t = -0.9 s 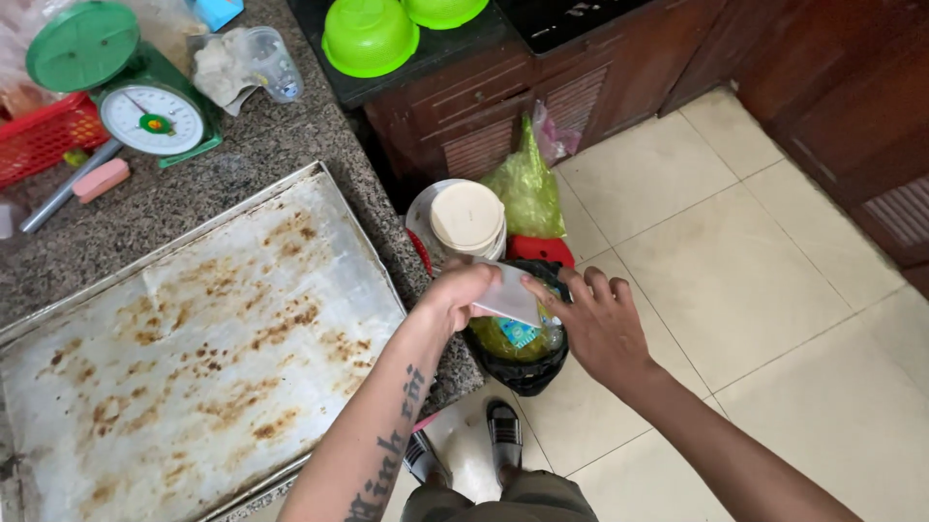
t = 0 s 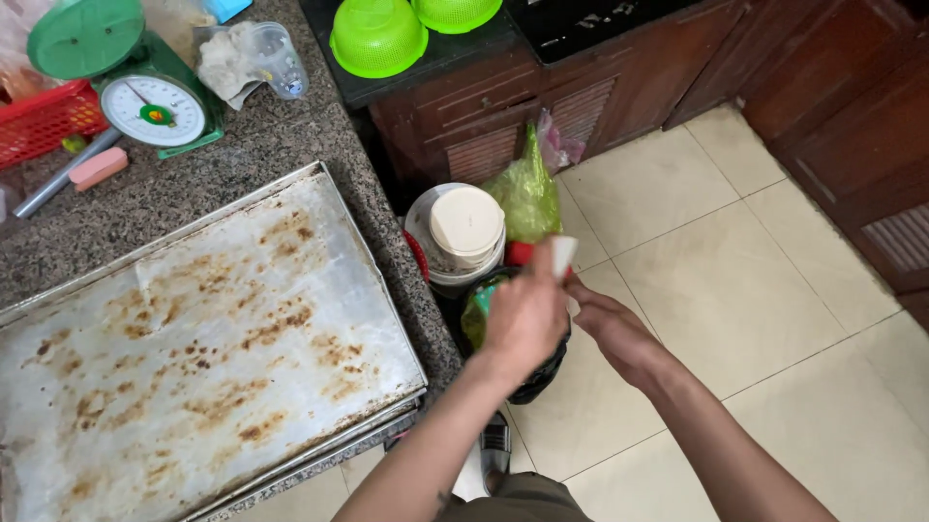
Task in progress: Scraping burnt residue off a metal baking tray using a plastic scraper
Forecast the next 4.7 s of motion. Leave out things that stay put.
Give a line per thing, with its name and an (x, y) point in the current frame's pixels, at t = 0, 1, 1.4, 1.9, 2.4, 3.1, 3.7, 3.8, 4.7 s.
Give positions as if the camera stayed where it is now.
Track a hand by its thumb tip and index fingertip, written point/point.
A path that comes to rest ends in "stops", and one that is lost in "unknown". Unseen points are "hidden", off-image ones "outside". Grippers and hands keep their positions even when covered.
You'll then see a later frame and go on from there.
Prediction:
white plastic scraper: (562, 257) (539, 287) (530, 246) (592, 267) (545, 297) (393, 316) outside outside outside
metal baking tray with light brown burnt spots: (186, 362) (186, 362) (186, 362) (186, 362) (186, 362) (186, 362) (181, 383) (156, 402) outside
left hand: (555, 299)/(551, 249) (532, 270)/(525, 238) (531, 267)/(516, 220) (582, 314)/(587, 251) (541, 283)/(534, 249) (387, 304)/(369, 276) outside outside outside
right hand: (575, 312)/(563, 280) (601, 288)/(573, 276) (597, 296)/(573, 276) (594, 316)/(570, 282) (602, 286)/(576, 286) (538, 292)/(559, 231) (386, 301)/(401, 300) (362, 299)/(383, 293) (211, 489)/(242, 478)

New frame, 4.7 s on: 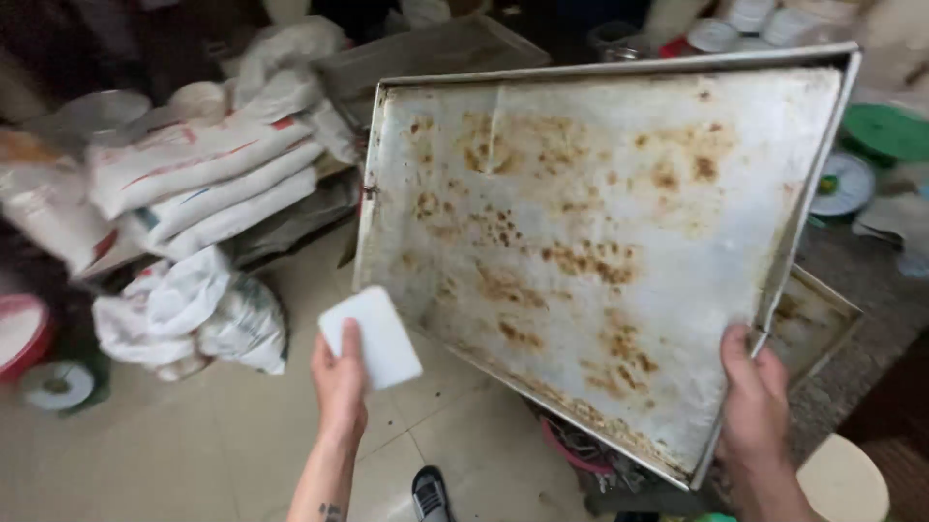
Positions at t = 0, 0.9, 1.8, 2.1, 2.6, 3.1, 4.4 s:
white plastic scraper: (370, 341) outside hidden hidden hidden hidden (260, 295)
metal baking tray with light brown burnt spots: (559, 239) outside outside hidden hidden hidden hidden
left hand: (348, 323)/(349, 319) outside unknown
right hand: (738, 328)/(718, 341) (116, 505)/(119, 514) outside outside unknown

